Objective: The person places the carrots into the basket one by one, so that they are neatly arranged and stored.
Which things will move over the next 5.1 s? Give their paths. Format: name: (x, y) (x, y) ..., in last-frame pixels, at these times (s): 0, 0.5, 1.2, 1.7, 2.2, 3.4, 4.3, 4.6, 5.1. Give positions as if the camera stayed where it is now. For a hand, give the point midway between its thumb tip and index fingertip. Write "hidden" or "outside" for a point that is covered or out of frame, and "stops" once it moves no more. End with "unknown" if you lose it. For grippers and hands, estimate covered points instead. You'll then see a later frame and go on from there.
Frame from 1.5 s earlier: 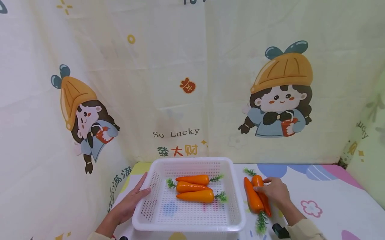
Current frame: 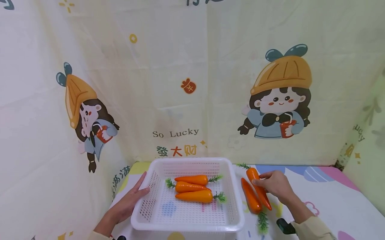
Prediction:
orange toy carrot with green leaves: (259, 187) (253, 185) (245, 182) (236, 181) (226, 184) (206, 188) (198, 190) (196, 193) (195, 195)
right hand: (257, 183) (251, 179) (241, 176) (231, 177) (218, 181) (198, 188) (189, 192) (188, 195) (187, 196)

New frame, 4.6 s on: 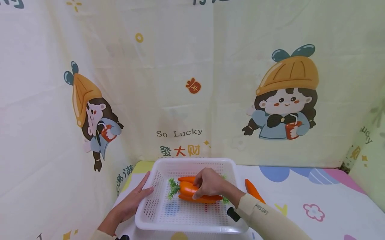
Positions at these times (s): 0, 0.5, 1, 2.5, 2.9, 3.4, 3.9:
orange toy carrot with green leaves: (200, 193) (199, 195) (198, 200) (198, 206) stops
orange toy carrot with green leaves: (254, 193) (254, 193) (254, 193) (254, 193) (254, 193) (254, 193) (259, 201)
right hand: (192, 195) (191, 197) (189, 202) (216, 173) (246, 178) (258, 192) (257, 203)

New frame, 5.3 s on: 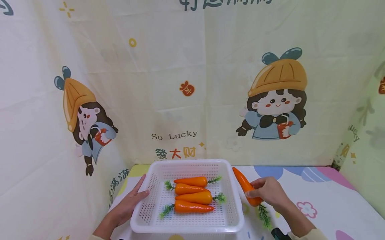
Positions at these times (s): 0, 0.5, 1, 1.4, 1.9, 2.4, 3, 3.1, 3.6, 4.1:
orange toy carrot with green leaves: (248, 189) (244, 186) (237, 185) (231, 186) (217, 189) (202, 197) (195, 202) (196, 203) (196, 207) hidden
right hand: (248, 192) (244, 190) (238, 191) (231, 191) (219, 196) (208, 204) (199, 207) stops

